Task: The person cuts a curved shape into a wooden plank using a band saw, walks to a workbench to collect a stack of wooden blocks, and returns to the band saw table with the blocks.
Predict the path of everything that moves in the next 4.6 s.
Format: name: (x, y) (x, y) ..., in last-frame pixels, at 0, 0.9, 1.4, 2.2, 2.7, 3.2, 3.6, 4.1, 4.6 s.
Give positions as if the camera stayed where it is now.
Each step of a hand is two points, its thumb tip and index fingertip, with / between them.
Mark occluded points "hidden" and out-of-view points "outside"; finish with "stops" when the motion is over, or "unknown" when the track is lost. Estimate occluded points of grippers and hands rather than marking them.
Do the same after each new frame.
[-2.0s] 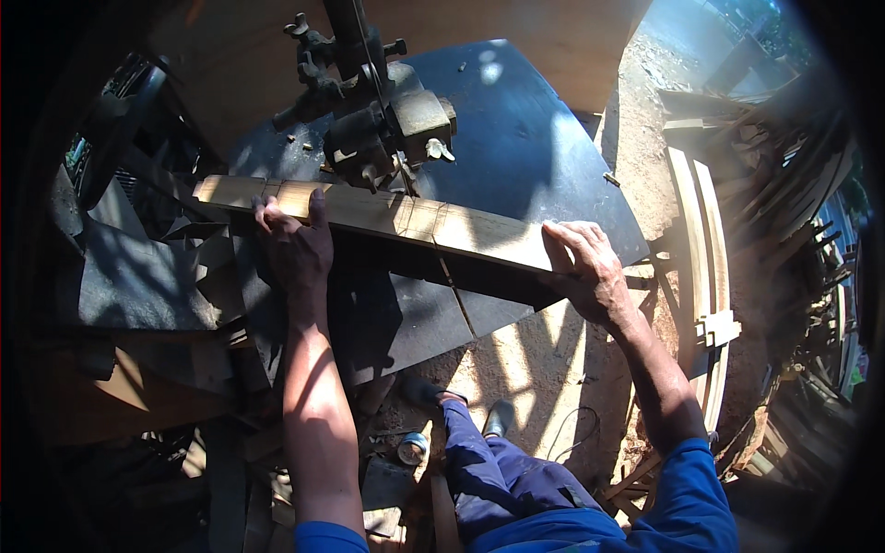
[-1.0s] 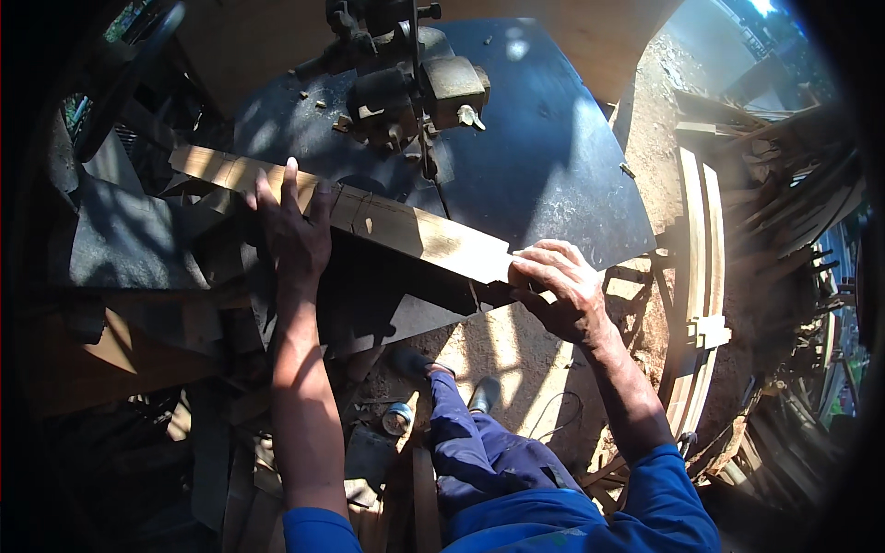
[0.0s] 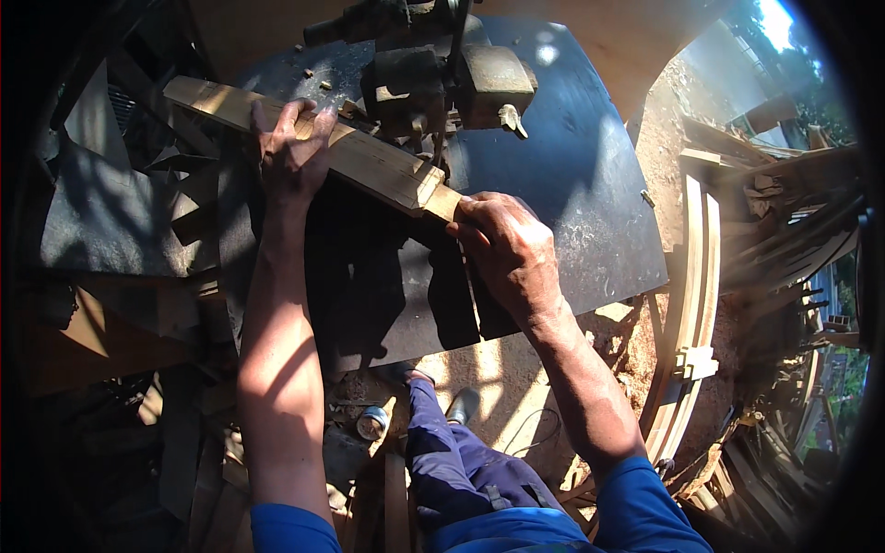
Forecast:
left hand: (327, 111)/(306, 101) (340, 112)/(338, 101) (338, 117)/(314, 92) (326, 113)/(326, 107) (331, 117)/(331, 114) (333, 116)/(330, 109) (335, 114)/(321, 105) (327, 110)/(325, 105) (310, 119)/(311, 122)

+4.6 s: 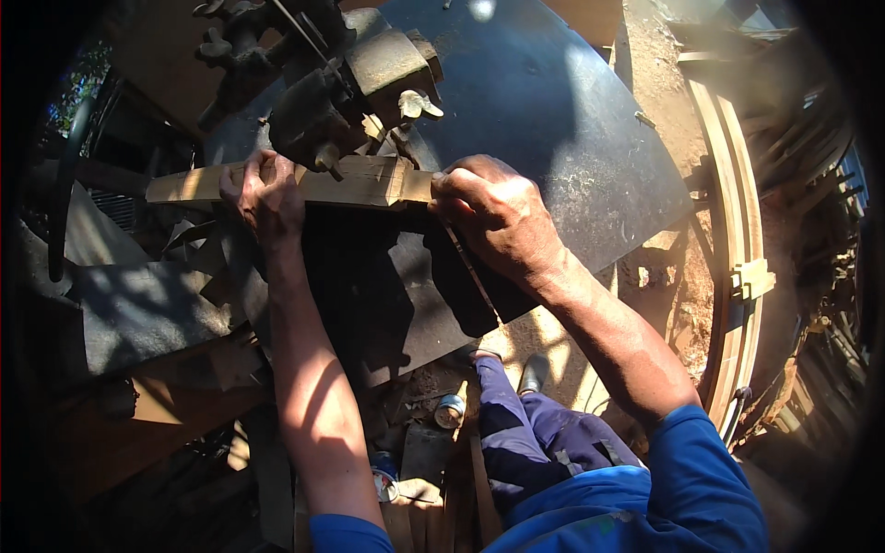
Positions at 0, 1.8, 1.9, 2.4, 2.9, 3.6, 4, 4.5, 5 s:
long wooden plank with notched end: (301, 184) (313, 326) (343, 354) (518, 434) (587, 455) outside outside (540, 494) (548, 498)
left hand: (280, 162)/(284, 162) (374, 306)/(347, 291) (391, 326)/(354, 309) (549, 346)/(520, 304) (542, 374)/(550, 350) (619, 446)/(603, 438) (611, 369)/(596, 356) (607, 430)/(596, 406) (582, 430)/(567, 408)
right hand: (445, 207)/(449, 191) (511, 381)/(513, 351) (519, 406)/(513, 389) (623, 448)/(615, 443) (688, 478)/(679, 468) outside outside (532, 525)/(526, 526) (542, 520)/(542, 525)

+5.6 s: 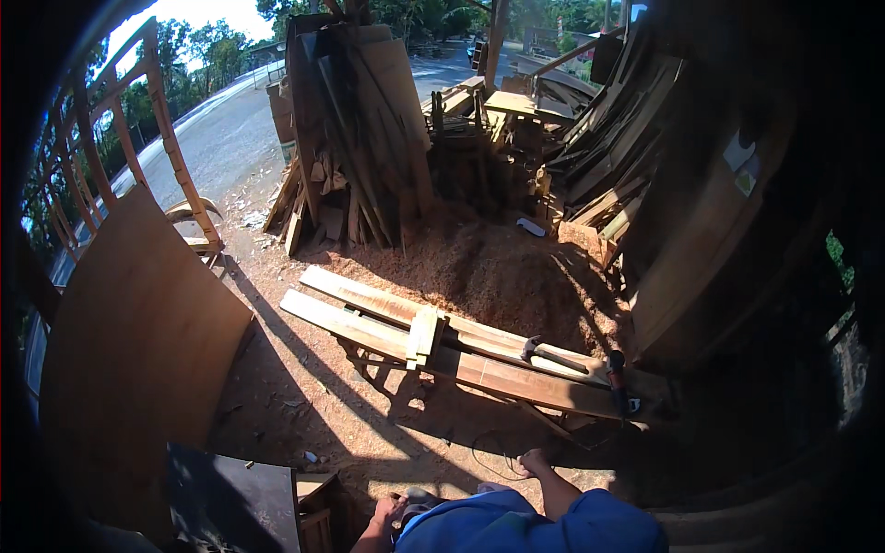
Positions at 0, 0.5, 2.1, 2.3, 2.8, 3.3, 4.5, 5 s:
stack of short wooden blocks: (425, 337) (425, 337) (419, 374) (422, 378) (466, 354) (474, 350) (428, 399) (428, 399)
left hand: (410, 499)/(402, 502) (402, 396)/(394, 401) (434, 374)/(413, 390) (434, 385)/(409, 399) (471, 356)/(452, 362) (474, 359)/(460, 356) outside outside
right hand: (517, 461)/(520, 463) (458, 381)/(466, 386) (435, 366)/(432, 378) (443, 376)/(440, 379) (481, 351)/(477, 357) (489, 348)/(496, 355) (290, 515)/(296, 509) (307, 515)/(275, 505)

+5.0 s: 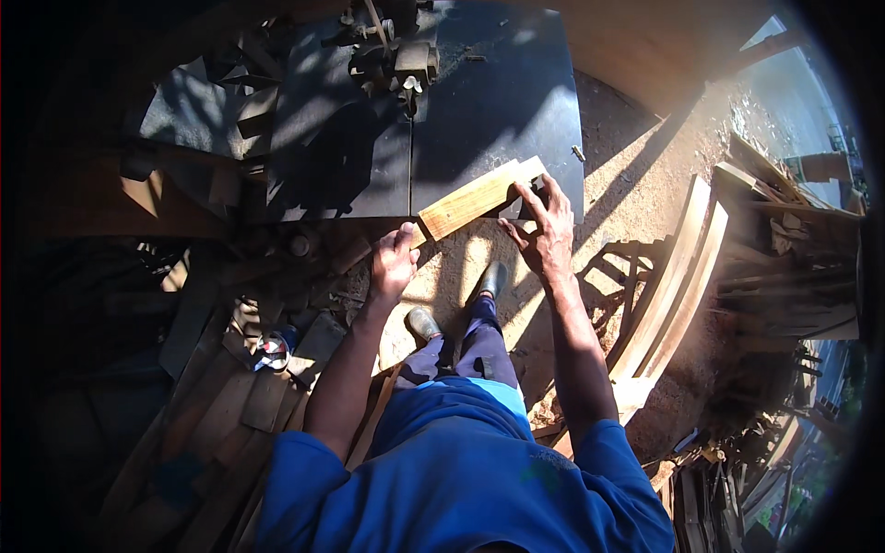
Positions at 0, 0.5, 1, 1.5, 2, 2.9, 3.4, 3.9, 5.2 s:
short wooden block with tenon ends: (473, 199) (468, 172) (460, 123) (455, 97) stops
left hand: (408, 226)/(412, 245) (418, 225)/(411, 204) (420, 179)/(408, 159) (416, 148)/(399, 133) (418, 145)/(398, 129) (416, 141)/(395, 125) (415, 138)/(396, 124) stops
right hand: (504, 225)/(522, 183) (499, 178)/(519, 135) (491, 123)/(512, 82) (487, 98)/(508, 60) (487, 94)/(507, 55) stops

